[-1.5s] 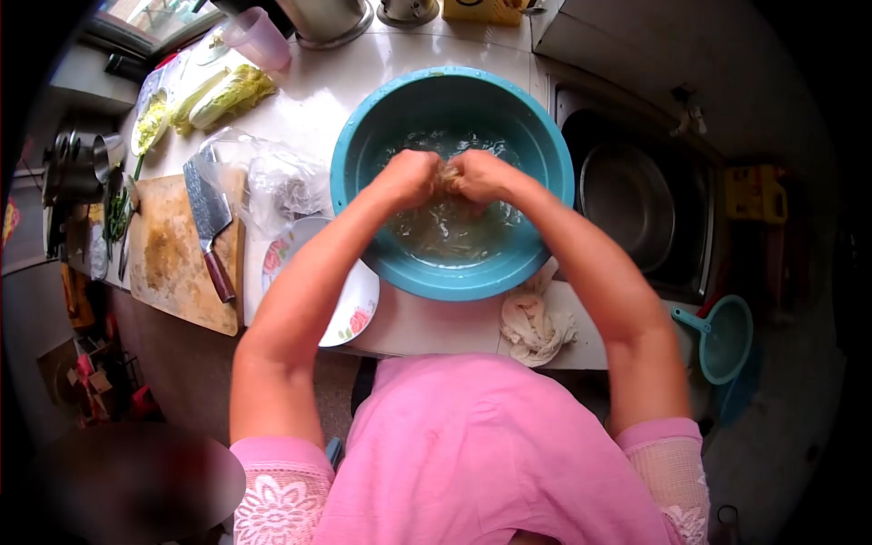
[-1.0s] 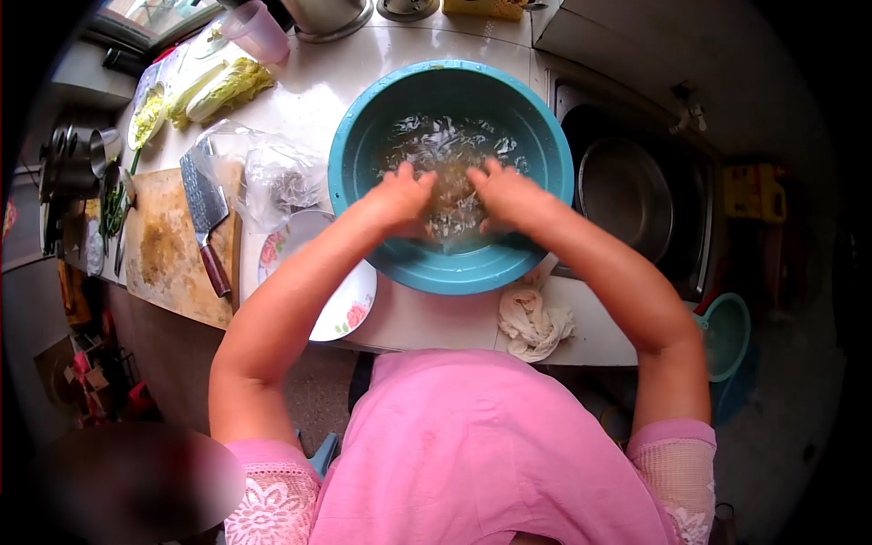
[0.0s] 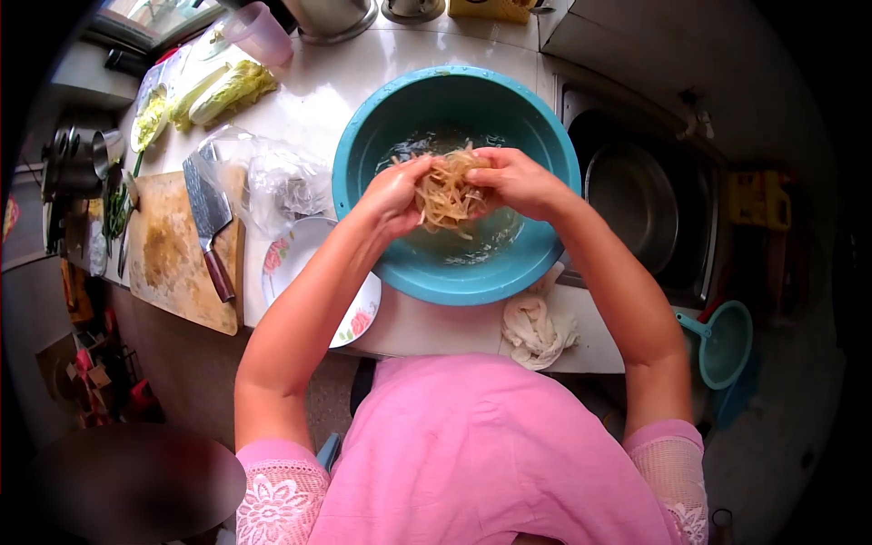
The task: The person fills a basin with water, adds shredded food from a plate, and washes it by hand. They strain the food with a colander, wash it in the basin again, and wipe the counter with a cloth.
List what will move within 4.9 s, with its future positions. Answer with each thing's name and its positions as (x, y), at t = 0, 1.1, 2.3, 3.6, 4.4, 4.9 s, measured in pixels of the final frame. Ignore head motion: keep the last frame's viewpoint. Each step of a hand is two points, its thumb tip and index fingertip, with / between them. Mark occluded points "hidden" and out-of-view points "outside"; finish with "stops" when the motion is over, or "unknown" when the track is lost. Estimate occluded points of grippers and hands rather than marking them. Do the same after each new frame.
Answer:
pale shredded food: (450, 191) (422, 167) (408, 184) (459, 186) (468, 179) (456, 194)
left hand: (430, 156)/(451, 160) (386, 155)/(426, 136) (395, 171)/(404, 169) (441, 223)/(444, 159) (459, 191)/(434, 180) (464, 182)/(454, 209)
right hand: (466, 174)/(454, 171) (459, 221)/(460, 207) (599, 467)/(590, 463) (488, 204)/(476, 153) (494, 179)/(498, 143) (466, 202)/(467, 214)

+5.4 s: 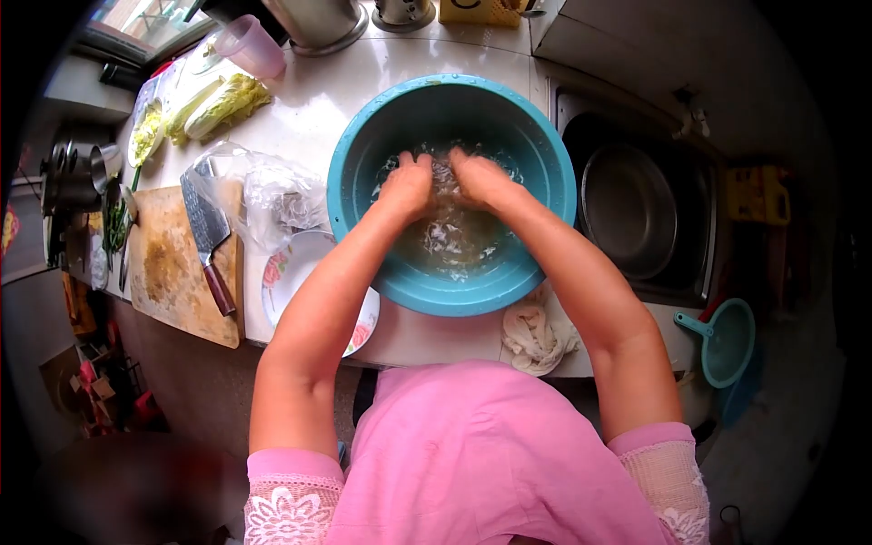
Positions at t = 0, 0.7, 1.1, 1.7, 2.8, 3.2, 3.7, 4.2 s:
pale shredded food: (444, 198) (448, 212) (450, 176) (425, 166) (425, 205) (440, 191) (429, 191) (421, 180)
left hand: (430, 197)/(427, 167) (436, 237)/(442, 207) (443, 163)/(447, 178) (411, 151)/(434, 149) (405, 188)/(430, 186) (431, 171)/(455, 166) (410, 168)/(437, 170) (399, 154)/(440, 151)
right hand: (458, 185)/(453, 164) (466, 227)/(457, 209) (464, 180)/(476, 201) (431, 173)/(431, 163) (429, 219)/(427, 215) (443, 181)/(441, 169) (421, 175)/(415, 174) (431, 179)/(427, 157)

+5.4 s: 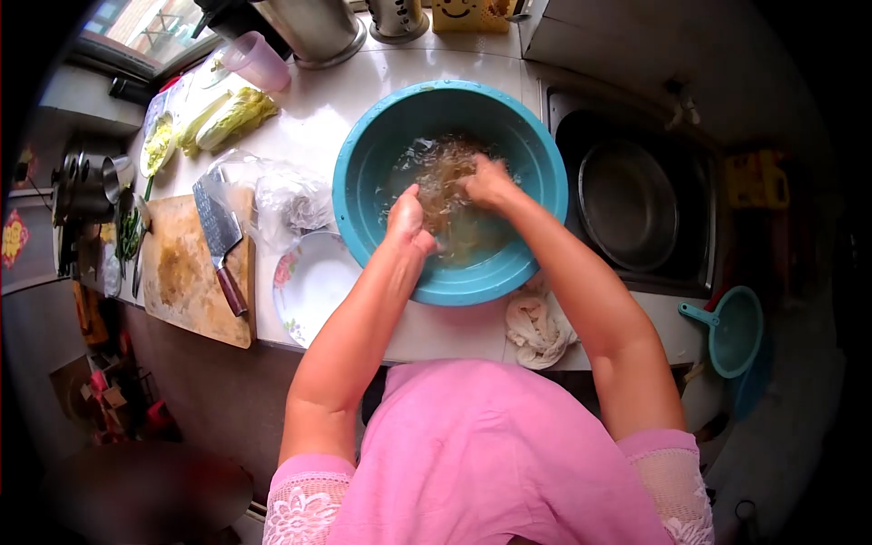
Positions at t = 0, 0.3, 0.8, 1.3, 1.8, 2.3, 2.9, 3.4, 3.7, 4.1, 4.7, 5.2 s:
pale shredded food: (443, 191) (418, 185) (437, 199) (411, 182) (407, 188) (408, 185) (444, 205) (432, 185) (434, 199) (404, 194) (426, 197) (419, 195)
left hand: (417, 183)/(441, 186) (417, 170)/(435, 172) (400, 166)/(430, 168) (411, 170)/(435, 164) (384, 166)/(433, 155) (393, 166)/(416, 161) (392, 174)/(415, 178) (405, 181)/(432, 171) (402, 182)/(428, 174) (404, 174)/(427, 177) (384, 179)/(429, 167) (395, 182)/(424, 185)
right hand: (463, 179)/(469, 161) (413, 203)/(423, 195) (450, 165)/(453, 150) (410, 190)/(406, 183) (418, 178)/(405, 163) (407, 190)/(405, 187) (464, 164)/(476, 146) (414, 227)/(410, 200) (438, 152)/(436, 147) (409, 212)/(399, 195) (422, 152)/(426, 145) (400, 219)/(396, 195)

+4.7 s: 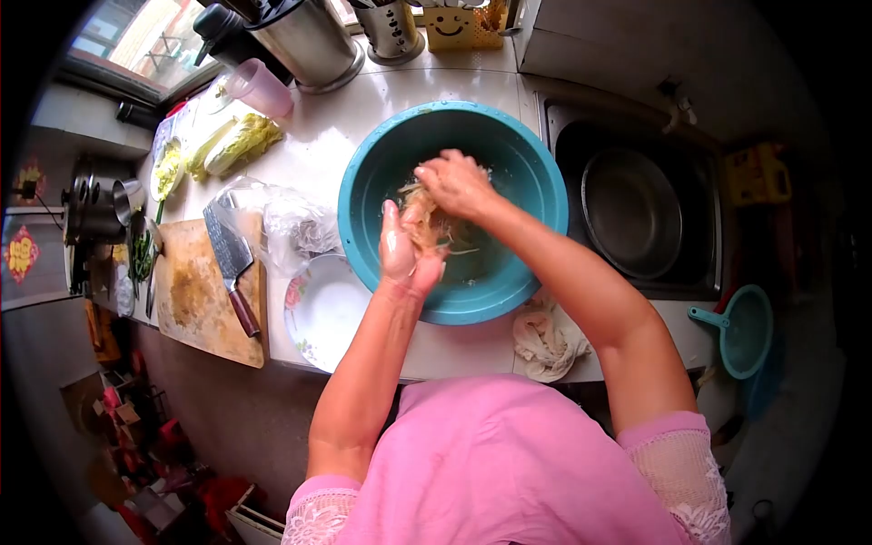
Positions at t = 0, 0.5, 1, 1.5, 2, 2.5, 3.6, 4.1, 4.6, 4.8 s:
pale shredded food: (426, 218) (420, 216) (432, 222) (437, 228) (448, 213) (465, 217) (432, 240) stops
left hand: (386, 201)/(429, 188) (398, 204)/(426, 205) (404, 197)/(435, 181) (420, 210)/(446, 204) (403, 197)/(424, 203) (455, 217)/(446, 192) (396, 162)/(430, 154) (353, 161)/(426, 136) (363, 161)/(432, 142) (352, 163)/(421, 140)
right hand: (422, 173)/(427, 166) (403, 240)/(398, 217) (426, 179)/(425, 165) (438, 240)/(441, 233) (470, 215)/(468, 189) (485, 224)/(486, 223) (444, 188)/(440, 198) (411, 214)/(410, 192) (416, 214)/(413, 202) (423, 214)/(425, 207)

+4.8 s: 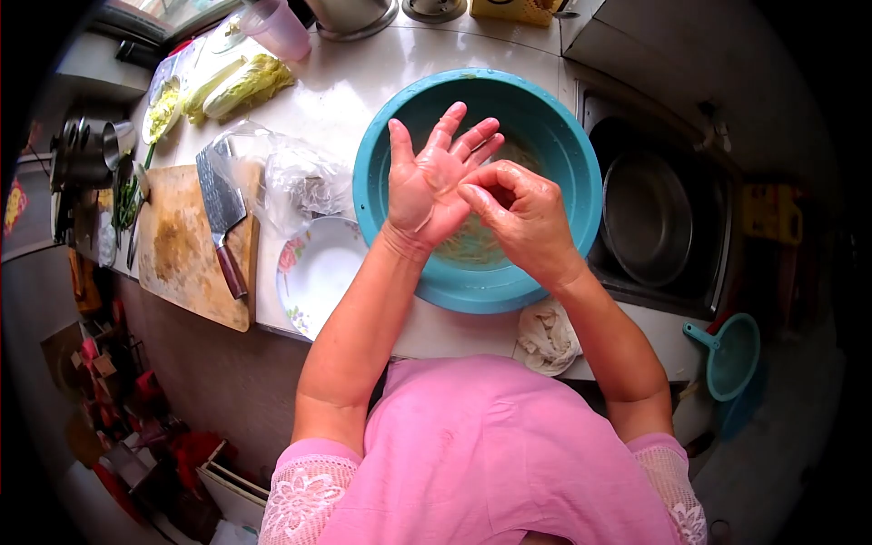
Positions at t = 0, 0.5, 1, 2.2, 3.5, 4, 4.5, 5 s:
pale shredded food: (474, 229) (474, 229) (476, 204) (484, 204) (465, 199) (479, 207) (469, 207) (456, 204)
left hand: (388, 120)/(469, 108) (390, 124)/(469, 107) (389, 125)/(438, 112) (461, 201)/(467, 152) (369, 190)/(369, 166) (371, 191)/(376, 171) stops
right hand: (466, 194)/(468, 186) (454, 221)/(460, 211) (501, 192)/(502, 189) (502, 199)/(499, 196) (484, 167)/(479, 144) (405, 198)/(407, 186) (505, 206)/(491, 173) (479, 216)/(468, 169)

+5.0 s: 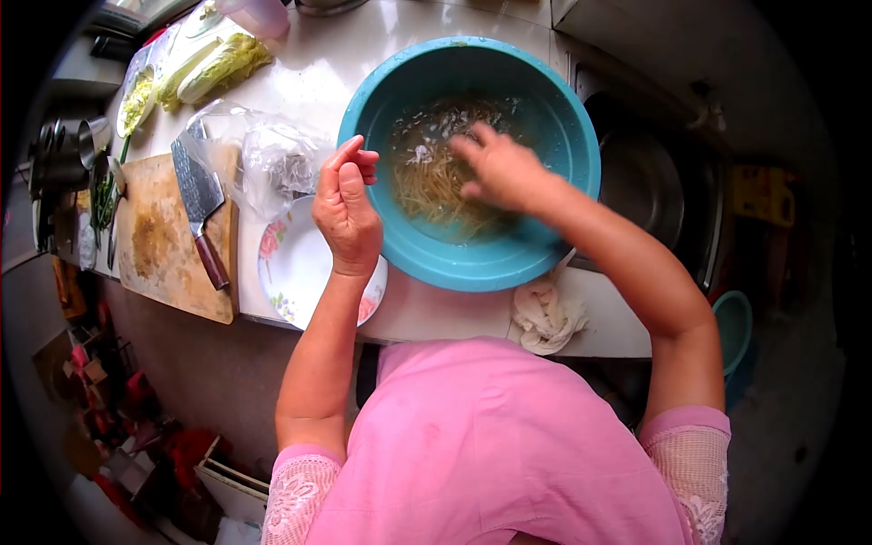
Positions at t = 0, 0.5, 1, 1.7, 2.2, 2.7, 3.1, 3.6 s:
pale shredded food: (447, 177) (468, 181) stops
teal colander with handle: (730, 332) (730, 332) (730, 332) (738, 342) (746, 355) (736, 382) (741, 280) (691, 234)
crumpled white cloth: (548, 315) (548, 315) (548, 315) (548, 315) (607, 307) (668, 342) (515, 312) (510, 317)
left hand: (352, 164)/(361, 141) (349, 164)/(359, 140) (333, 184)/(315, 159) (408, 223)/(413, 216) (604, 334)/(633, 311) (657, 360)/(670, 347) (518, 345)/(527, 314) (454, 248)/(444, 235)
right hand: (471, 190)/(459, 140) (508, 115)/(499, 104) (701, 325)/(693, 319) (711, 332)/(712, 326) (719, 362)/(717, 356) (709, 391)/(708, 385) (709, 321)/(703, 311) (674, 290)/(665, 287)

